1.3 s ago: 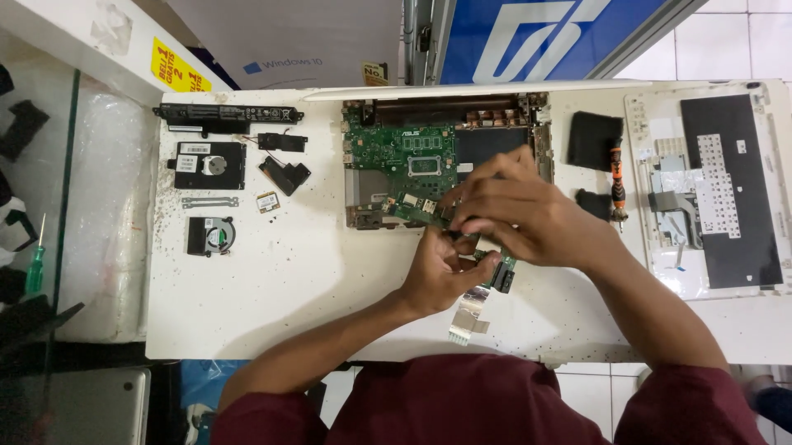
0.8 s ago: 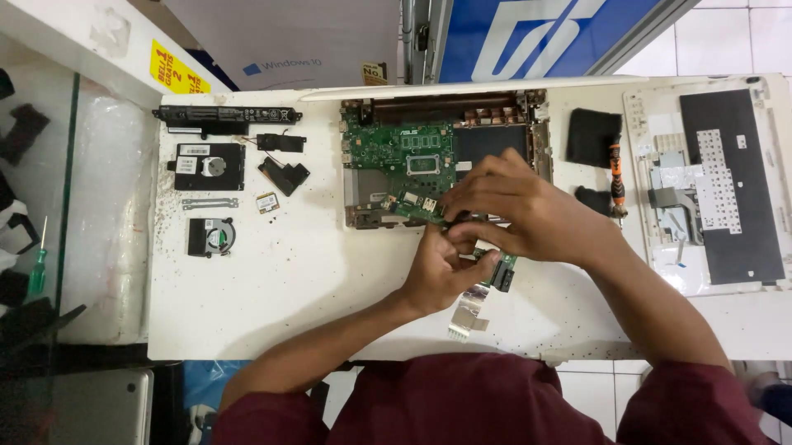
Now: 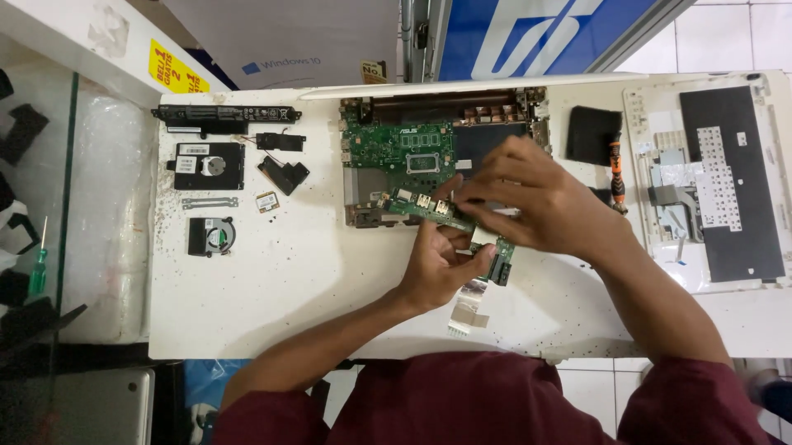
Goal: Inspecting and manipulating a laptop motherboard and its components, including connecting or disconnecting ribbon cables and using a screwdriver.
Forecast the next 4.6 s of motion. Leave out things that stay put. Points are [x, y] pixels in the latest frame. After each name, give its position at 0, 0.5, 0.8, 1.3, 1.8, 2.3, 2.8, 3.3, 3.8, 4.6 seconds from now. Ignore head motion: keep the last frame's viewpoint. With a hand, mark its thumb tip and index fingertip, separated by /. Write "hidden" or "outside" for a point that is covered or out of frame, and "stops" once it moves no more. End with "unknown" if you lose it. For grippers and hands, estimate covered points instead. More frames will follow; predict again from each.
small black foam piece: [454, 205] [464, 203] [469, 200] [468, 233] [468, 235] [463, 212] [467, 193] [444, 220] [439, 221] [463, 224]
left hand: [486, 255]/[459, 189] [485, 258]/[450, 188] [485, 260]/[452, 192] [484, 262]/[450, 189] [490, 259]/[456, 186] [484, 255]/[451, 187] [479, 255]/[450, 192] [483, 256]/[449, 188] [486, 257]/[446, 185] [485, 252]/[440, 178]
right hand: [464, 213]/[455, 203] [475, 213]/[469, 204] [478, 205]/[475, 198] [468, 237]/[465, 234] [474, 241]/[466, 235] [473, 216]/[469, 206] [476, 199]/[473, 189] [453, 223]/[446, 215] [451, 224]/[440, 217] [466, 225]/[459, 224]

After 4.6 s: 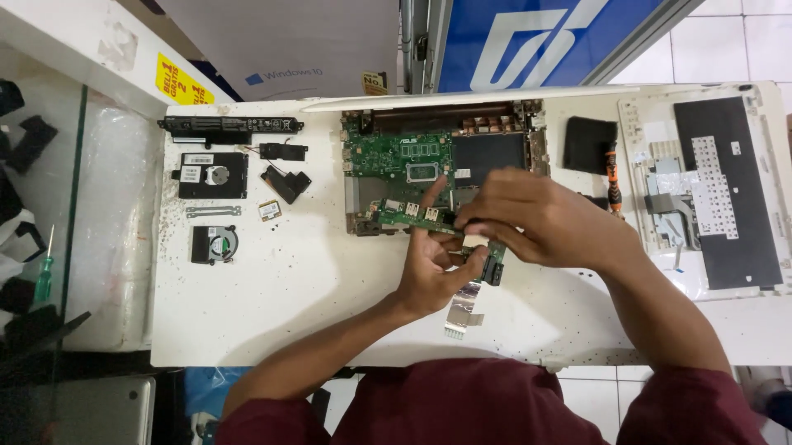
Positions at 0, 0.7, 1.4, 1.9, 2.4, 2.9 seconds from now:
small black foam piece: [459, 229] [482, 213] [488, 222] [492, 223] [495, 233] [470, 204]
left hand: [482, 257]/[437, 184] [472, 254]/[438, 189] [473, 258]/[443, 194] [469, 261]/[443, 200] [472, 260]/[448, 203] [470, 258]/[447, 209]
right hand: [462, 230]/[455, 229] [484, 204]/[476, 205] [487, 208]/[476, 211] [487, 207]/[483, 218] [481, 213]/[484, 225] [472, 197]/[477, 193]

